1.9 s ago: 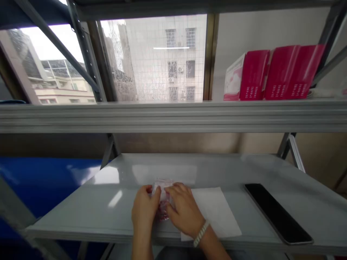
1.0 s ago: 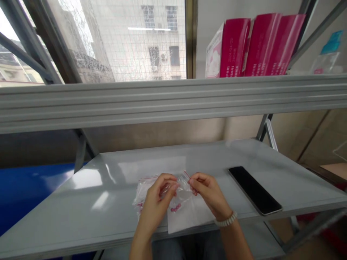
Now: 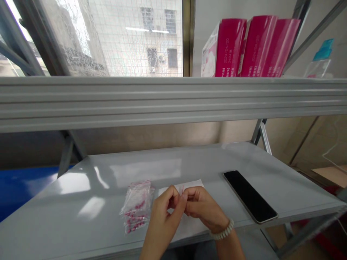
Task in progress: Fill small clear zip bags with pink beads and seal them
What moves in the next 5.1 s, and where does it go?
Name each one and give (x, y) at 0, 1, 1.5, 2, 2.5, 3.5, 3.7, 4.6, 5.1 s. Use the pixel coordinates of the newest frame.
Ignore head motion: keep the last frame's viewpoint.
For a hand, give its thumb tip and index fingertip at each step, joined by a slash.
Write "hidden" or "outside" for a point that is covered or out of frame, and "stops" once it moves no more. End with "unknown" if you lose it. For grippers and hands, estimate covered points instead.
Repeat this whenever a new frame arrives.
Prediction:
small clear zip bag: (181, 195) (184, 209) (179, 215) (180, 220) (177, 205) (187, 191) stops
left hand: (185, 194)/(178, 209) (196, 225)/(190, 186) (192, 205)/(186, 191) (183, 201)/(195, 205) (182, 196)/(182, 187) (191, 203)/(188, 185) (191, 204)/(188, 185) (189, 203)/(191, 184) (187, 202)/(189, 184)
right hand: (177, 207)/(184, 207) (191, 200)/(198, 208) (192, 191)/(190, 198) (191, 197)/(187, 210) (200, 183)/(190, 184) (194, 201)/(194, 183) stops

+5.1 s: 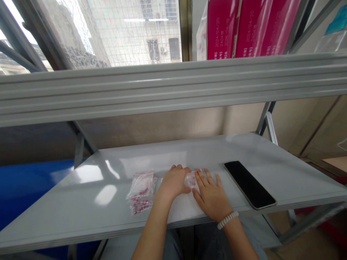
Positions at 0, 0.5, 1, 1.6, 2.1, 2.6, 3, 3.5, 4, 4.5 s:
small clear zip bag: (189, 181) (191, 178) (194, 177) (181, 166) (189, 192) (191, 197) (193, 200) (192, 199) (200, 197) (220, 189)
left hand: (188, 191)/(190, 174) (183, 176)/(191, 174) (190, 170)/(194, 172) (175, 173)/(182, 161) (196, 192)/(177, 165) (189, 187)/(191, 192) (189, 189)/(190, 201) (188, 188)/(189, 199) (194, 184)/(195, 196) (205, 176)/(209, 178)
right hand: (194, 189)/(194, 174) (195, 189)/(195, 174) (194, 189)/(195, 173) (195, 190)/(194, 173) (185, 186)/(186, 186) (192, 188)/(194, 196) (190, 192)/(194, 199) (191, 190)/(196, 196) (205, 186)/(208, 190) (221, 169)/(219, 175)

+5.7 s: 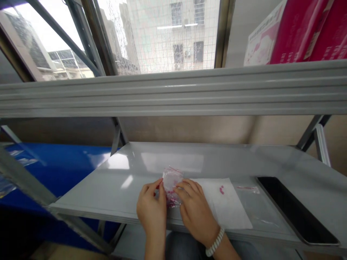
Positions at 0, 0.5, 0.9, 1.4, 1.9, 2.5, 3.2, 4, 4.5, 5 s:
small clear zip bag: (172, 182) (191, 187) (193, 192) (203, 195) (202, 201) (205, 209) (205, 228) (205, 216) (207, 181) (210, 184)
left hand: (160, 184)/(163, 181) (181, 181)/(183, 184) (179, 179)/(179, 175) (210, 198)/(201, 211) (205, 198)/(203, 215) (213, 221)/(209, 189) (209, 207)/(217, 211) (205, 195)/(215, 198) (215, 188)/(212, 177) (217, 194)/(214, 180)
right hand: (185, 204)/(171, 192) (201, 181)/(201, 176) (201, 200)/(203, 204) (196, 210)/(205, 213) (201, 203)/(209, 214) (215, 206)/(220, 214) (215, 205)/(213, 221) (218, 201)/(212, 207) (230, 197)/(221, 182) (219, 202)/(224, 185)

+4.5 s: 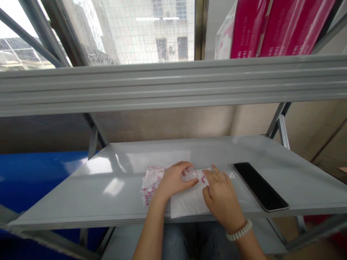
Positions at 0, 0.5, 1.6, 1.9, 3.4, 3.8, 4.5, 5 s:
small clear zip bag: (189, 174) (193, 176) (197, 175) (192, 175) (201, 195) (199, 196) (211, 196) (238, 186)
left hand: (196, 180)/(194, 169) (199, 185)/(197, 172) (196, 184)/(198, 170) (193, 182)/(194, 168) (195, 184)/(198, 190) (193, 183)/(195, 189) (203, 184)/(205, 190) (225, 170)/(228, 173)
right hand: (209, 185)/(202, 173) (200, 191)/(206, 176) (200, 191)/(204, 176) (204, 191)/(205, 171) (197, 184)/(199, 191) (199, 184)/(201, 189) (217, 183)/(220, 190) (242, 171)/(239, 174)

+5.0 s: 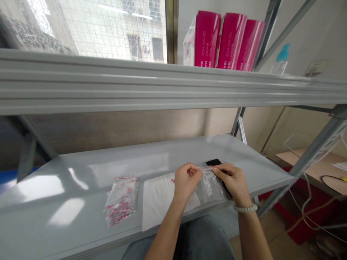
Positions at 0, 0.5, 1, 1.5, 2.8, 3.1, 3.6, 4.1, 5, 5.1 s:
small clear zip bag: hidden hidden (120, 194) (122, 194) (160, 205) (160, 209) (164, 205) (165, 207) (155, 215) (156, 219)
left hand: (198, 171)/(201, 173) (183, 173)/(185, 168) (116, 192)/(112, 191) (112, 195)/(115, 195) (165, 198)/(157, 215) (164, 201)/(159, 217) (157, 207)/(155, 216) (179, 228)/(173, 184) (158, 188)/(168, 188) (160, 190)/(169, 191)
right hand: (212, 169)/(210, 172) (211, 168)/(208, 163) (131, 208)/(122, 204) (137, 212)/(121, 208) (149, 223)/(160, 217) (158, 214)/(165, 216) (168, 202)/(175, 211) (170, 201)/(180, 208) (167, 196)/(163, 193) (163, 200)/(159, 203)

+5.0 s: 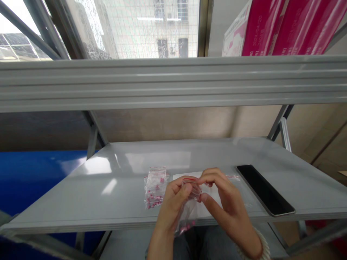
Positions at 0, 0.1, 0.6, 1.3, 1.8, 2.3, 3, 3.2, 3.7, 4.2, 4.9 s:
small clear zip bag: (190, 208) (191, 211) (201, 221) (188, 185) (188, 176) (190, 177) (195, 177) (197, 178) (198, 179) (201, 186) (196, 206)
left hand: (192, 182)/(199, 185) (194, 185)/(200, 187) (198, 195)/(204, 200) (194, 185)/(193, 169) (194, 183)/(195, 171) (194, 185)/(195, 173) (194, 186)/(196, 174) (196, 186)/(197, 177) (196, 184)/(199, 175) (206, 188)/(200, 171) (195, 197)/(194, 200)
right hand: (201, 192)/(198, 189) (198, 195)/(194, 197) (205, 190)/(204, 206) (227, 180)/(218, 185) (197, 196)/(193, 197) (196, 199)/(193, 198) (197, 196)/(193, 197) (198, 195)/(193, 194) (198, 195)/(193, 196) (205, 184)/(202, 177) (204, 187)/(200, 189)

